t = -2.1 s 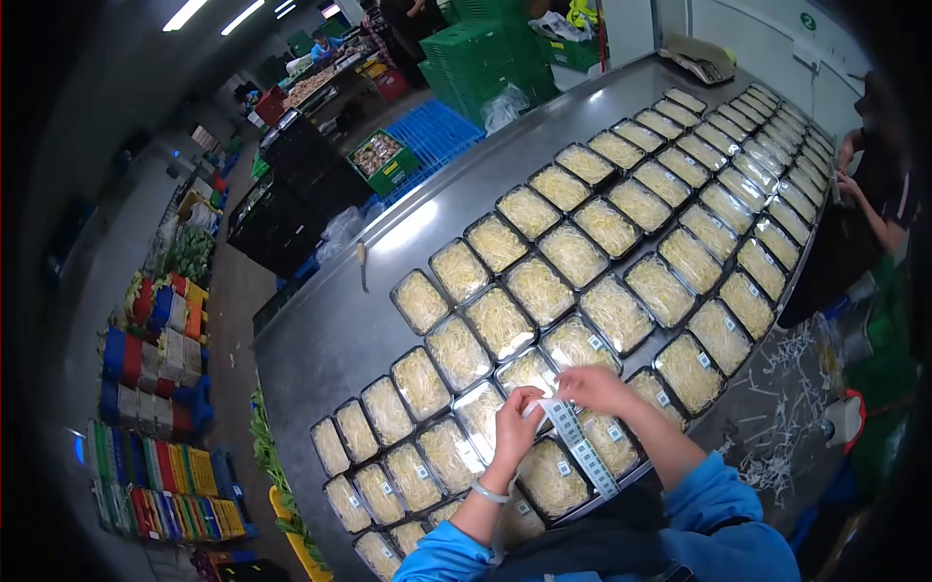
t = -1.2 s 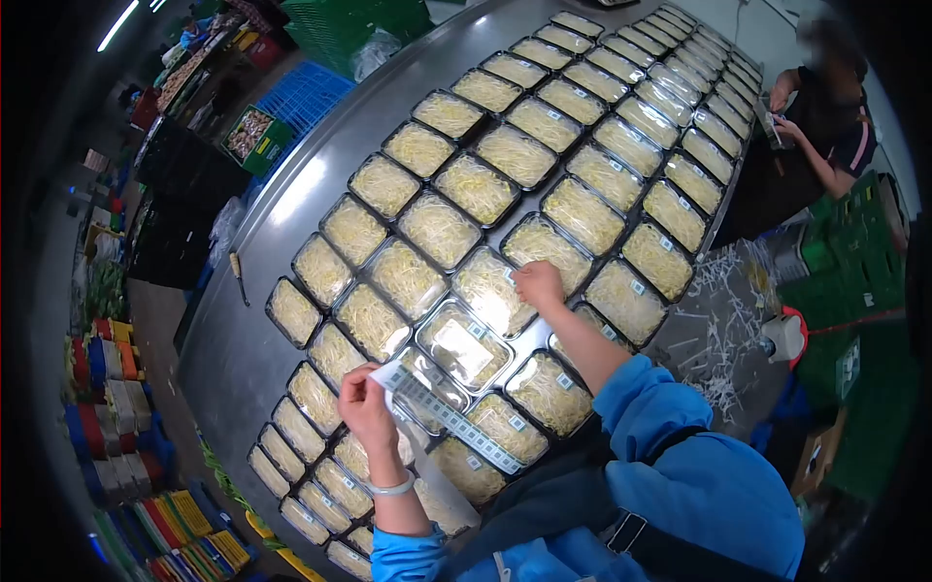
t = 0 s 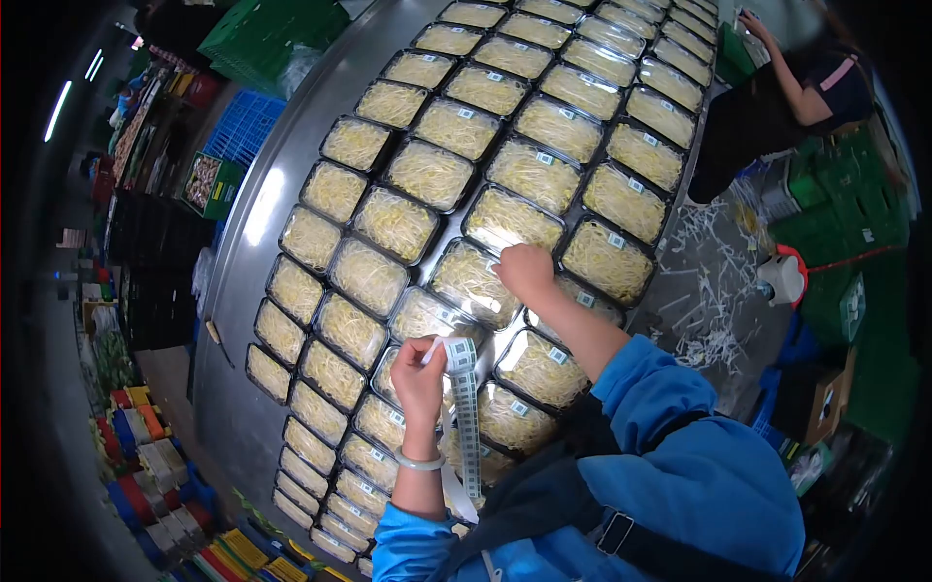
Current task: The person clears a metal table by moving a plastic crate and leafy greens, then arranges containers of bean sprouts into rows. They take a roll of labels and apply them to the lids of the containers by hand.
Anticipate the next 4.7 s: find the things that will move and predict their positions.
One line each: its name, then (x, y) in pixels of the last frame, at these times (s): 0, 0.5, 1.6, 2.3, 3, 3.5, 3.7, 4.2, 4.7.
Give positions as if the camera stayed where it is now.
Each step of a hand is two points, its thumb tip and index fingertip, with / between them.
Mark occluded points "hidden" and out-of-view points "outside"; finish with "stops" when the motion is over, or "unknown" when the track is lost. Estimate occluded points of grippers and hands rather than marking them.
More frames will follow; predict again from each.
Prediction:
strip of labels: (465, 407) (492, 380) (468, 413) (428, 304) (442, 243) (423, 233) (422, 235) (419, 241) (412, 237)
small QR label: (495, 268) (524, 211) stops
small QR label: hidden (510, 262) (541, 192) (541, 192) (541, 192) hidden hidden hidden hidden
small QR label: hidden hidden (480, 284) (435, 157) stops
small QR label: hidden hidden hidden hidden (408, 98) (398, 93) (398, 94) (398, 89) (383, 103)
left hand: (443, 345)/(439, 347) (473, 313)/(470, 317) (432, 358)/(429, 357) (374, 279)/(370, 279) (411, 208)/(408, 210) (393, 207)/(389, 211) (388, 211)/(385, 216) (385, 218)/(382, 224) (376, 211)/(372, 207)
right hand: (498, 269)/(510, 267) (517, 256)/(518, 256) (478, 288)/(486, 284) (439, 154)/(448, 149) (417, 95)/(421, 101) (402, 88)/(409, 86) (402, 89)/(407, 88) (398, 88)/(405, 88) (382, 102)/(390, 97)

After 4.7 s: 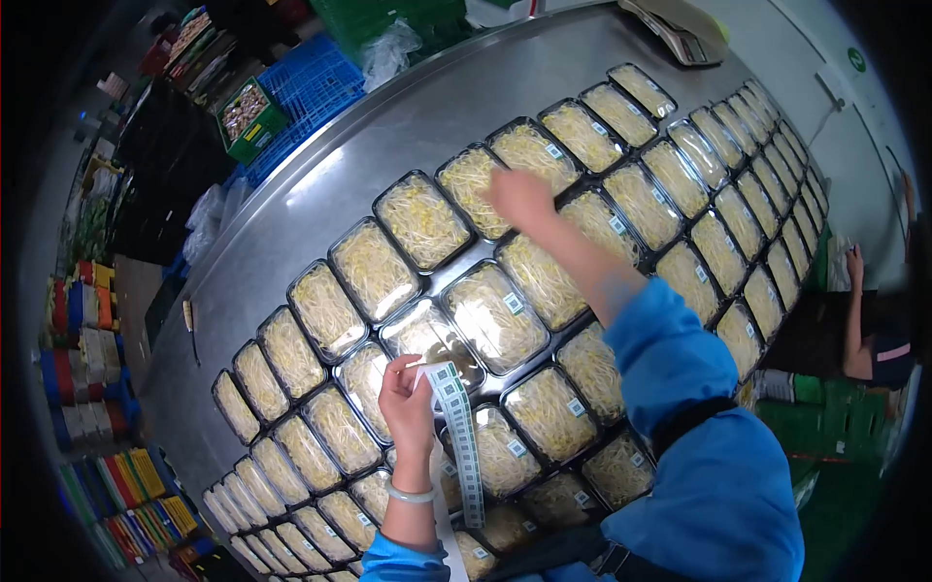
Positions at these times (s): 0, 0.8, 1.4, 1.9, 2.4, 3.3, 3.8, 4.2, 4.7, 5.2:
strip of labels: (460, 428) (437, 436) (421, 436) (410, 445) (407, 450) (431, 475) (424, 486) (422, 492) (403, 503) (379, 506)
small QR label: (477, 186) (435, 202) stops
small QR label: hidden hidden (395, 376) (379, 348) (387, 258) stops
small QR label: hidden hidden hidden hidden hidden hidden hidden (404, 428) (396, 377) (393, 382)
left hand: (426, 370)/(423, 364) (406, 387)/(405, 386) (393, 380)/(393, 375) (386, 401)/(385, 399) (388, 408)/(386, 410) (413, 439)/(412, 440) (399, 450)/(398, 444) (391, 467)/(390, 468) (369, 484)/(368, 487) (360, 475)/(359, 473)
right hand: (482, 198)/(493, 192) (437, 204)/(446, 205) (405, 377)/(397, 359) (379, 351)/(385, 343) (389, 256)/(399, 245) (448, 338)/(458, 337) (420, 374)/(430, 363) (398, 427)/(406, 426) (399, 382)/(407, 375) (363, 474)/(364, 465)

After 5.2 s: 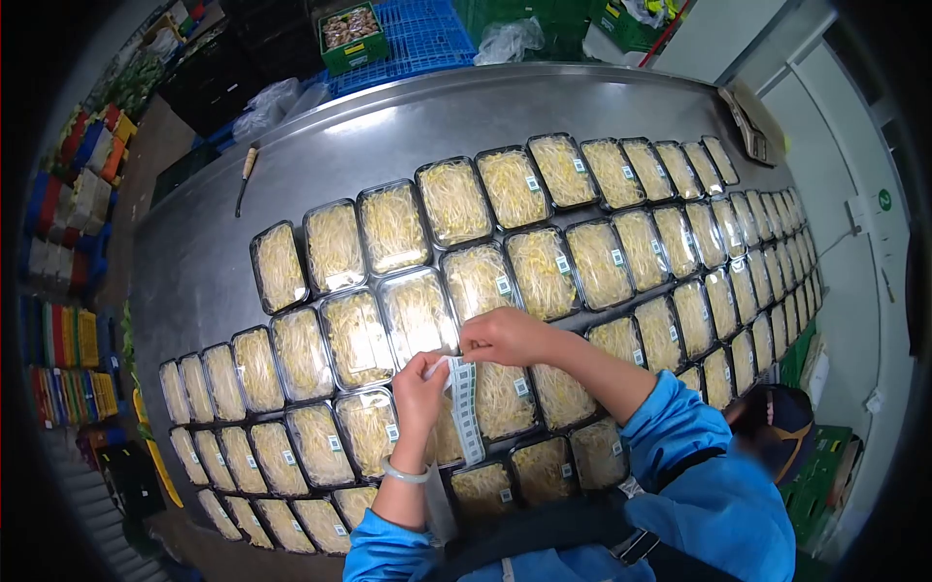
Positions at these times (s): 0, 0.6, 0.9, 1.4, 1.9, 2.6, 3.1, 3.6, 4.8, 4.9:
strip of labels: (462, 400) (456, 389) (454, 386) (438, 389) (412, 396) (401, 403) (418, 439) (401, 472) (339, 495) (337, 486)
small QR label: (463, 358) (471, 195) stops
small QR label: hidden hidden hidden (420, 344) (410, 220) stops
small QR label: hidden hidden hidden hidden hidden (380, 326) (442, 316) (439, 314) (375, 334) (370, 339)
left hand: (447, 363)/(442, 362) (430, 359)/(424, 361) (428, 355)/(424, 355) (415, 350)/(414, 346) (400, 361)/(396, 365) (386, 369)/(383, 361) (405, 420)/(404, 421) (388, 464)/(384, 463) (320, 489)/(315, 489) (317, 482)/(313, 479)
right hand: (468, 354)/(471, 345) (473, 195)/(480, 201) (475, 195)/(482, 200) (433, 354)/(431, 338) (413, 222)/(418, 228) (382, 333)/(378, 319) (445, 318)/(449, 322) (443, 318)/(452, 313) (378, 337)/(386, 332) (362, 345)/(373, 334)

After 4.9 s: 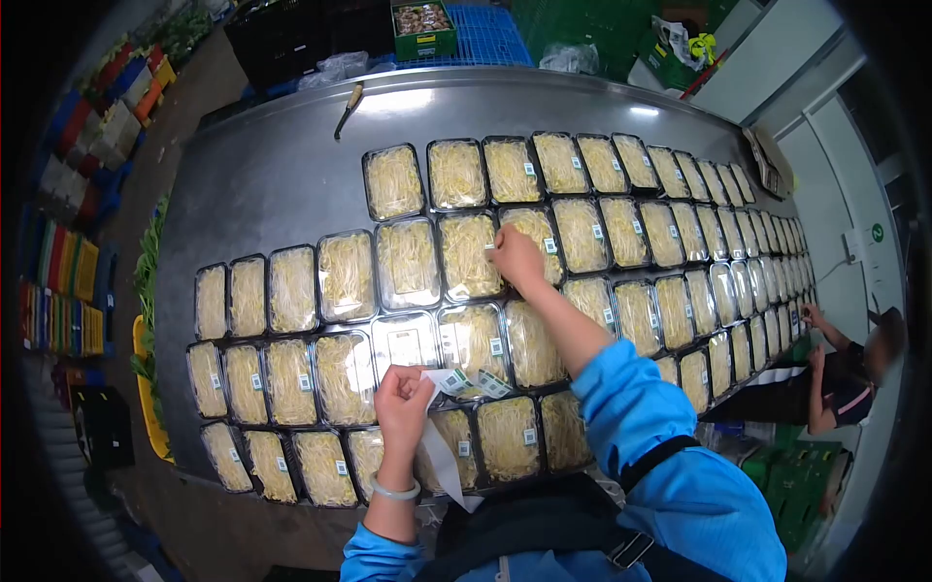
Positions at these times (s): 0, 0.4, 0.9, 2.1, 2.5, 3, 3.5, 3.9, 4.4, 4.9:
strip of labels: (453, 384) (443, 363) (425, 354) (407, 339) (400, 354) (405, 353) (414, 352) (420, 381) (412, 394) (334, 420)
small QR label: hidden (452, 339) (477, 171) stops
small QR label: hidden hidden hidden (395, 318) (417, 174) stops
small QR label: hidden hidden hidden hidden hidden hidden (413, 329) (434, 253) (427, 258) hidden
left hand: (427, 380)/(423, 376) (431, 344)/(426, 348) (409, 338)/(404, 339) (390, 324)/(385, 327) (382, 337)/(377, 344) (388, 337)/(382, 344) (406, 334)/(399, 328) (398, 355)/(391, 362) (379, 375)/(370, 380) (328, 388)/(326, 384)
right hand: (486, 252)/(496, 246) (460, 333)/(460, 321) (476, 169)/(480, 174) (404, 324)/(399, 309) (416, 175)/(419, 175) (413, 174)/(417, 171) (423, 332)/(422, 323) (435, 249)/(438, 255) (430, 256)/(440, 256) (342, 395)/(340, 380)

